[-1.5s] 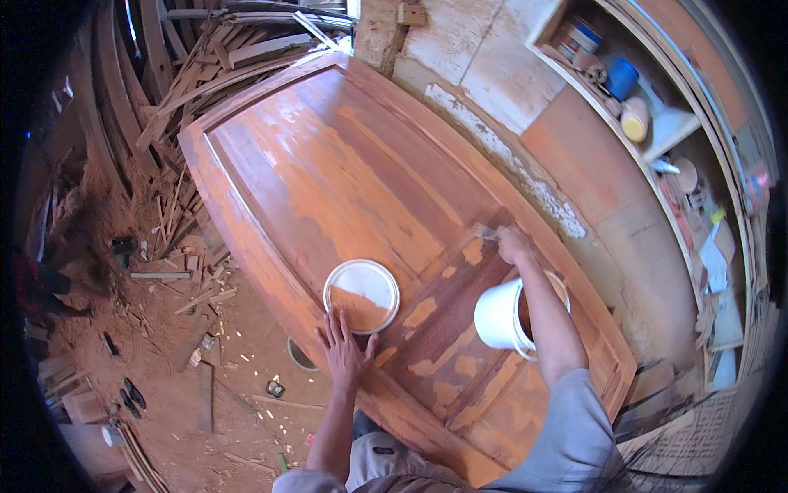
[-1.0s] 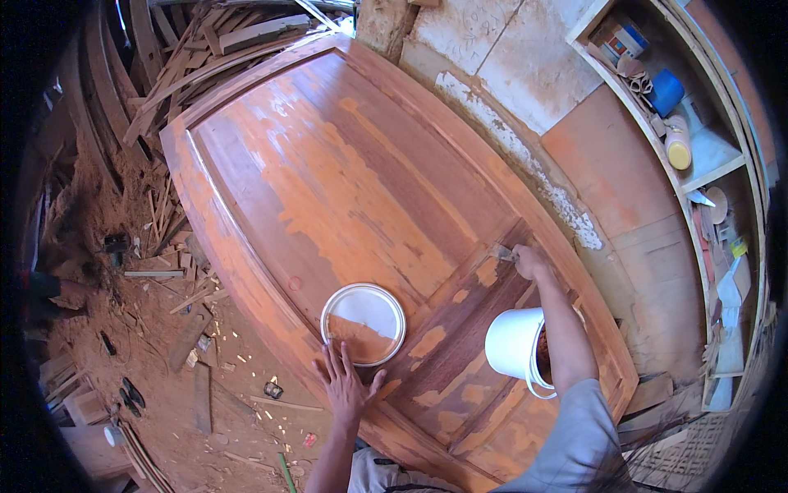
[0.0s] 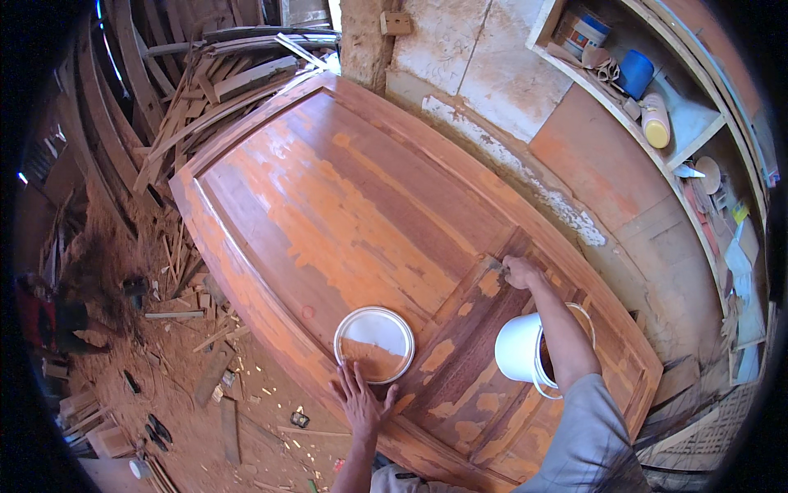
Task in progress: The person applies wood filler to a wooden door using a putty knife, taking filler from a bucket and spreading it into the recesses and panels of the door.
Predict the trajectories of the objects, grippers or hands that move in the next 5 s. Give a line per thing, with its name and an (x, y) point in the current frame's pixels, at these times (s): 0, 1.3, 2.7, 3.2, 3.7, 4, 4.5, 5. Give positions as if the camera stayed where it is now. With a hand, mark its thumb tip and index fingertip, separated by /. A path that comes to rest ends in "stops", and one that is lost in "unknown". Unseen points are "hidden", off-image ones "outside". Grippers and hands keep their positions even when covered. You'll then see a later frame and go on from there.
putty knife: (501, 269) (493, 247) (489, 237) (486, 239) (548, 232) (607, 344) (593, 392) outside
right hand: (509, 275)/(507, 268) (503, 269)/(473, 235) (484, 244)/(486, 246) (486, 235)/(485, 241) (532, 224)/(530, 228) (591, 337)/(591, 342) (584, 391)/(582, 399) (590, 489)/(611, 485)

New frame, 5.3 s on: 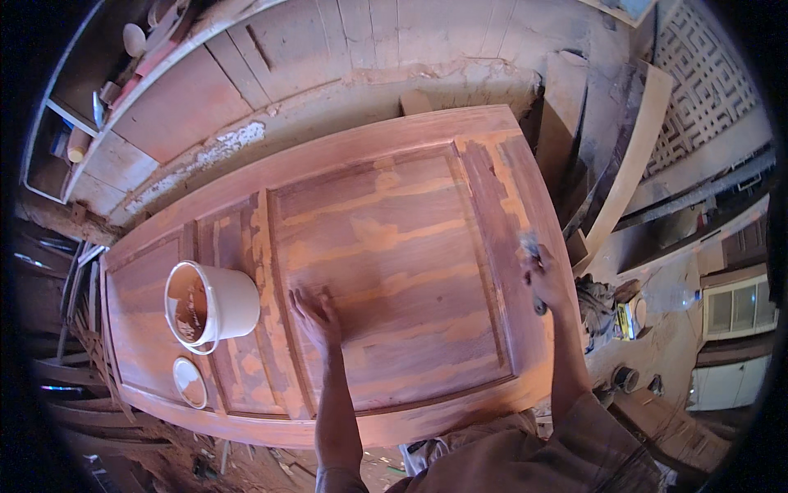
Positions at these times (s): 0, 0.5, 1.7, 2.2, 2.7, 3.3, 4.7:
putty knife: (534, 271) (508, 181) (484, 152) (467, 251) (442, 227) (430, 182) (437, 172)
left hand: (325, 297)/(296, 290) (335, 293)/(301, 286) (338, 294)/(301, 287) (376, 295)/(344, 275) (437, 239)/(435, 223) (430, 195)/(438, 173) (440, 182)/(447, 163)
right hand: (529, 259)/(527, 248) (508, 186)/(494, 172) (489, 160)/(476, 150) (467, 244)/(467, 241) (469, 243)/(466, 204) (507, 225)/(524, 198) (512, 223)/(525, 202)

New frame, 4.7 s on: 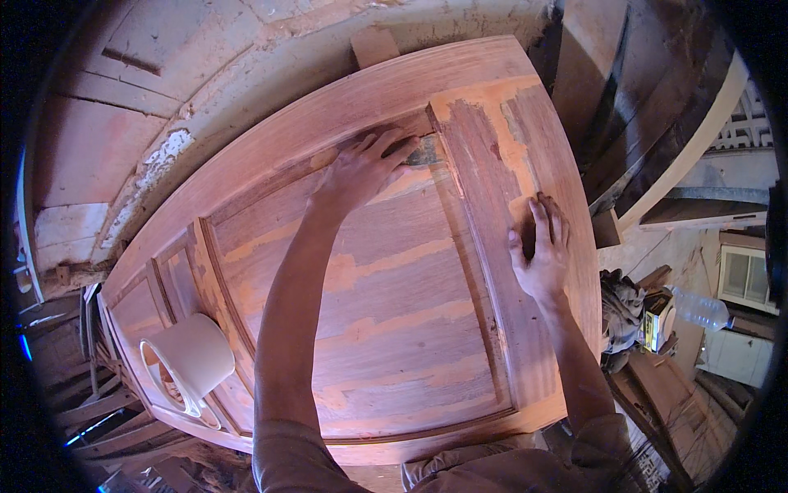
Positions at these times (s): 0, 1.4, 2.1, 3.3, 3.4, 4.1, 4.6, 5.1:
putty knife: (400, 157) (397, 157) (402, 155) (408, 168) (409, 167) (407, 164) (384, 148) (453, 267)
left hand: (406, 171)/(414, 141) (405, 169)/(414, 140) (404, 171)/(418, 140) (412, 183)/(422, 154) (412, 182)/(422, 154) (413, 177)/(420, 151) (392, 159)/(397, 130) (443, 259)/(446, 257)

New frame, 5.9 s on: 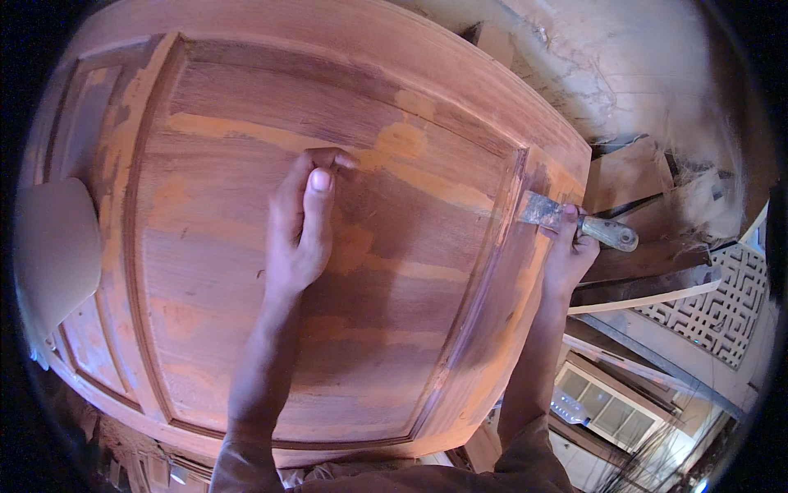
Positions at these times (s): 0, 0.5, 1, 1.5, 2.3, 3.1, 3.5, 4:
putty knife: (576, 222) (573, 218) (570, 215) (572, 216) (574, 199) (564, 238) (578, 261) (567, 249)
left hand: (321, 165)/(343, 162) (270, 161)/(312, 171) (280, 163)/(317, 173) (295, 160)/(324, 175) (306, 161)/(331, 178) (307, 159)/(333, 173) (308, 163)/(332, 177) (304, 166)/(325, 184)
right hand: (571, 205)/(565, 205) (566, 202)/(559, 203) (558, 199)/(552, 201) (558, 199)/(552, 201) (561, 182)/(555, 186) (552, 223)/(548, 227) (574, 247)/(562, 244) (543, 228)/(545, 219)

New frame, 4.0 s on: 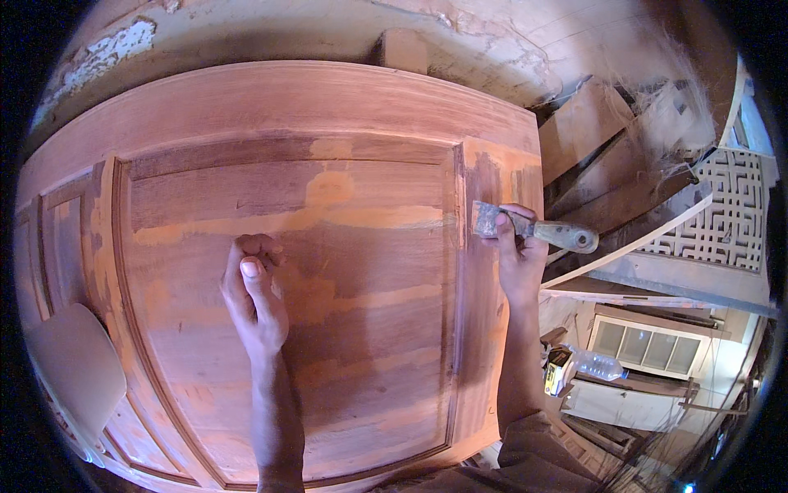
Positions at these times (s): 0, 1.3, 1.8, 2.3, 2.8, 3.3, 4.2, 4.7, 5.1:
putty knife: (533, 229) (516, 321) (452, 411) (455, 452) (451, 455) (451, 444) (496, 477) (460, 454) (422, 356)
left hand: (245, 255)/(276, 255) (407, 322)/(406, 317) (437, 430)/(430, 425) (452, 455)/(449, 448) (450, 450)/(449, 440) (456, 451)/(454, 442) (510, 471)/(512, 456) (404, 411)/(406, 407) (427, 395)/(410, 373)
right hand: (501, 218)/(502, 207) (510, 317)/(485, 298) (466, 444)/(470, 429) (457, 453)/(449, 455) (449, 454)/(451, 447) (458, 443)/(441, 449) (504, 458)/(495, 474) (460, 438)/(449, 443) (423, 350)/(430, 327)

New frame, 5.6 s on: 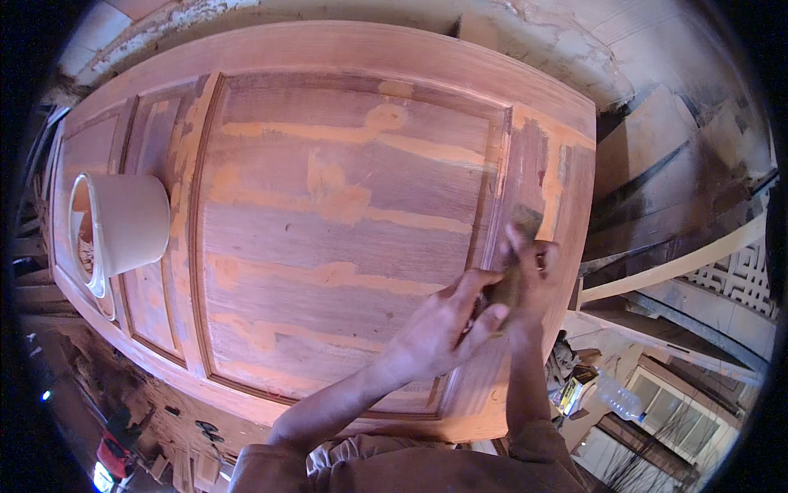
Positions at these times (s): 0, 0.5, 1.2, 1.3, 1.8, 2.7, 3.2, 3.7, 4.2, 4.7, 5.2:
putty knife: (511, 269) (565, 147) (560, 146) (557, 150) (551, 242) (401, 231) (437, 181) (437, 160) (440, 158) (432, 155) (441, 142)
left hand: (500, 312)/(492, 277) (333, 122)/(344, 118) (326, 116)/(335, 119) (325, 117)/(335, 120) (339, 125)/(345, 125) (368, 221)/(344, 200) (394, 178)/(394, 167) (400, 150)/(400, 142) (404, 146)/(406, 141) (393, 146)/(393, 138) (407, 128)/(410, 122)
right hand: (502, 252)/(515, 237) (540, 139)/(537, 138) (532, 138)/(533, 138) (531, 143)/(531, 142) (520, 222)/(525, 216) (427, 248)/(429, 213) (459, 213)/(467, 181) (460, 192)/(468, 160) (460, 195)/(473, 160) (457, 188)/(466, 157) (465, 180)/(477, 146)

